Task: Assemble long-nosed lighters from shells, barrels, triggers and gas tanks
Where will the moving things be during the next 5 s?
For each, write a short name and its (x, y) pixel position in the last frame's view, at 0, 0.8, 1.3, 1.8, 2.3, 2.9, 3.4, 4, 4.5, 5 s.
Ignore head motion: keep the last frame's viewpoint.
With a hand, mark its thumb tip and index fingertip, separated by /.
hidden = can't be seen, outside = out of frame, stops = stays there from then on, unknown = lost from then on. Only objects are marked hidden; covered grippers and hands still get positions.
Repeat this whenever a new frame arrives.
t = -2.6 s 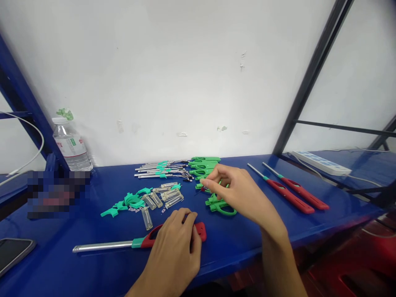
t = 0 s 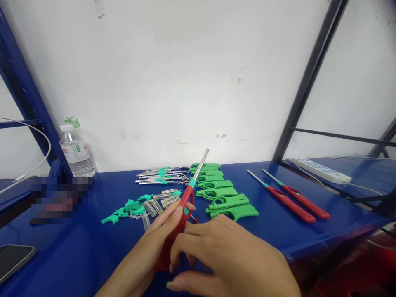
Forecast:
red long-nosed lighter: hidden (186, 208) (187, 207) (194, 210) (284, 166) (268, 200) (270, 203) stops
green lighter shell half: (238, 212) (238, 212) (238, 212) (238, 212) (238, 212) (238, 212) (238, 212) (229, 217) (223, 220) (218, 253)
right hand: (166, 296)/(175, 275) (173, 288)/(172, 288) (202, 214)/(215, 234) (191, 190)/(202, 207) (280, 155)/(268, 155) (254, 193)/(254, 189) (245, 204)/(242, 201) (237, 225)/(229, 214) (232, 229)/(224, 216) (232, 269)/(219, 248)

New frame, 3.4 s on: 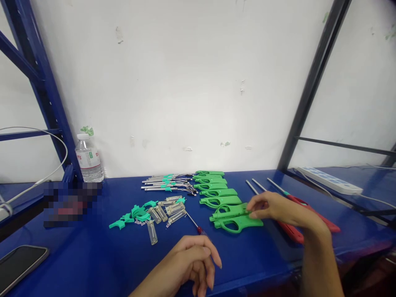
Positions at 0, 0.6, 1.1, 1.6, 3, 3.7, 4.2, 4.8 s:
green lighter shell half: (241, 223) (233, 226) (228, 229) (223, 262) (211, 254) (211, 254) (202, 265) (203, 264)
green lighter shell half: (234, 211) (234, 211) (234, 211) (234, 211) (222, 230) stops
metal barrel with teal collar and wires: hidden hidden hidden hidden hidden (175, 191) (154, 263) (156, 262)
left hand: (213, 249)/(218, 265) (215, 249)/(218, 265) (191, 208)/(196, 208) (175, 190)/(173, 183) (170, 188)/(169, 180) (166, 198)/(178, 189) (156, 273)/(162, 250) (159, 264)/(175, 248)
right hand: (250, 213)/(247, 210) (242, 235)/(233, 223) (237, 239)/(228, 225) (237, 281)/(223, 258) (229, 240)/(225, 230) (223, 232)/(217, 235) (205, 273)/(202, 274) (203, 275)/(209, 274)

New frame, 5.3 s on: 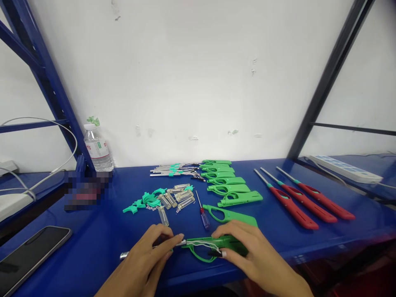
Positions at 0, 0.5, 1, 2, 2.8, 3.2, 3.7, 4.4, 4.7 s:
left hand: (166, 250)/(186, 235) (167, 243)/(180, 232) (166, 248)/(186, 236) (166, 250)/(188, 239) (168, 249)/(193, 240) (166, 248)/(191, 242) (167, 248)/(194, 246) (168, 250)/(195, 242) (171, 257)/(190, 242)
right hand: (221, 250)/(213, 243) (216, 252)/(213, 235) (215, 253)/(213, 240) (215, 249)/(212, 243) (220, 248)/(211, 251) (220, 250)/(208, 245) (220, 248)/(209, 245) (220, 250)/(214, 246) (219, 248)/(214, 247)

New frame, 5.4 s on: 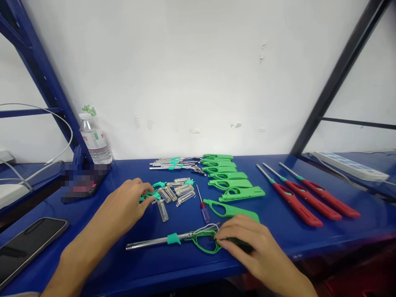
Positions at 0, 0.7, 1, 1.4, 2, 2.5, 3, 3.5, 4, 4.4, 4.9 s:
teal plastic trigger: hidden (168, 196) (197, 221) (199, 234) (196, 229) (202, 235) (203, 239) (206, 241) (209, 240) (212, 239) (213, 238)
left hand: (152, 195)/(152, 196) (161, 194)/(162, 199) (182, 219)/(196, 239) (193, 230)/(197, 239) (189, 227)/(201, 229) (191, 225)/(196, 236) (189, 231)/(194, 240) (192, 233)/(197, 242) (192, 234)/(199, 243) (195, 234)/(199, 243) (186, 232)/(206, 236)
right hand: (220, 242)/(215, 243) (220, 242)/(214, 241) (220, 241)/(212, 228) (221, 241)/(212, 222) (221, 241)/(212, 224) (221, 239)/(211, 226) (222, 240)/(212, 227) (221, 243)/(213, 233) (223, 239)/(222, 238) (222, 242)/(221, 242) (222, 241)/(221, 243)

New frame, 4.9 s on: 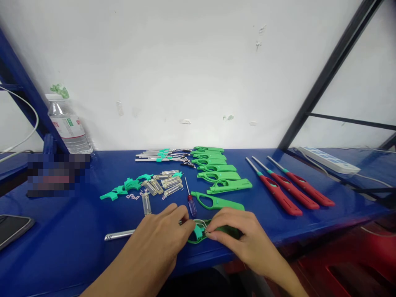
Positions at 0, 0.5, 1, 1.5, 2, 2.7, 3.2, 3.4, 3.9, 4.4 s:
metal barrel with teal collar and wires: (121, 235) (121, 235) (121, 235) (121, 235) (121, 235) (121, 235) (121, 235) (121, 235) (121, 235) (156, 227)
left hand: (171, 226)/(192, 229) (171, 225)/(191, 227) (187, 230)/(193, 234) (188, 234)/(191, 236) (188, 234)/(192, 238) (188, 234)/(193, 235) (187, 233)/(191, 233) (187, 232)/(191, 234) (187, 233)/(194, 235) (158, 225)/(167, 231)

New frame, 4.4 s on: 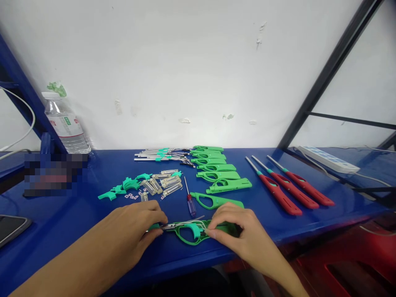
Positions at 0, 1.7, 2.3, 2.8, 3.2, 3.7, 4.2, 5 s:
clear gas tank: hidden (167, 193) (166, 191) (183, 171) (187, 184) (187, 191) (187, 191) (185, 199)
right hand: (206, 230)/(207, 236) (173, 193)/(176, 191) (172, 192)/(171, 189) (186, 177)/(184, 176) (186, 189)/(186, 185) (181, 199)/(182, 191) (181, 200)/(180, 193) (189, 193)/(176, 198)

